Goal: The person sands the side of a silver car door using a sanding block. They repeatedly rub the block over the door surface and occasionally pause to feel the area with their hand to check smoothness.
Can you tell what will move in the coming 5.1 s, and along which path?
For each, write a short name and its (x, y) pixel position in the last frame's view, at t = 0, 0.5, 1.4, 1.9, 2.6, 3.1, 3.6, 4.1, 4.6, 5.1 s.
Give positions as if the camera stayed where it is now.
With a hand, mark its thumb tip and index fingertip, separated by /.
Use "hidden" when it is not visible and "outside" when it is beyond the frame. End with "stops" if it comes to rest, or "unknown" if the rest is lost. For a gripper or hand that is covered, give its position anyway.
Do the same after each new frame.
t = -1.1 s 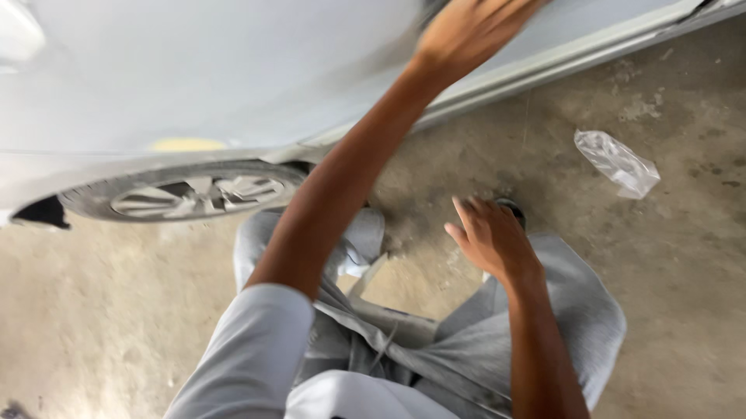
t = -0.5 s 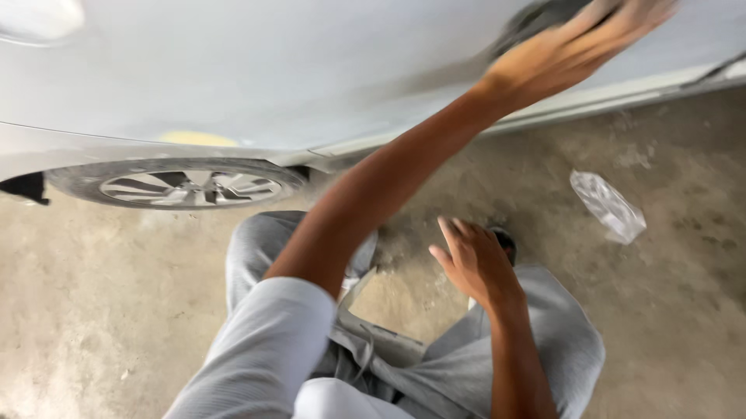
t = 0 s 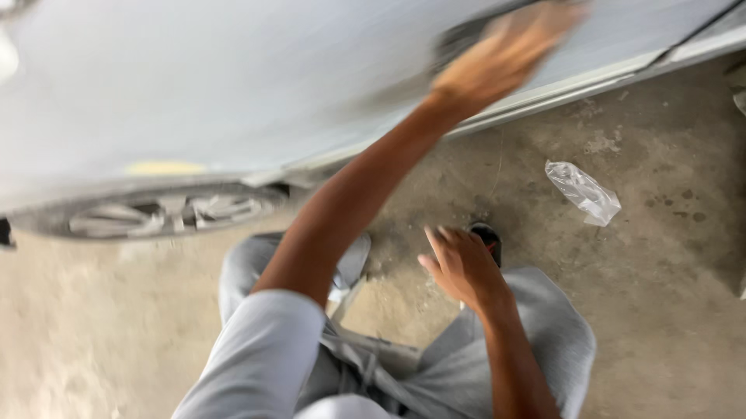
dark grey sanding block: (490, 33) (345, 85) (563, 121) (415, 200) (341, 122) (403, 108) (496, 74) (602, 36) (633, 28) (630, 38)
left hand: (485, 56)/(536, 29) (374, 94)/(373, 52) (560, 155)/(557, 99) (394, 183)/(395, 166) (288, 160)/(296, 139) (284, 167)/(291, 169) (286, 174)/(295, 166) (259, 159)/(264, 153) (277, 175)/(282, 162) (287, 176)/(297, 169)
right hand: (426, 265)/(439, 246) (441, 282)/(454, 263) (581, 175)/(574, 162) (440, 198)/(413, 188) (389, 107)/(438, 92) (402, 129)/(470, 115) (467, 104)/(551, 84) (584, 32)/(684, 8) (592, 42)/(710, 0) (602, 54)/(711, 24)

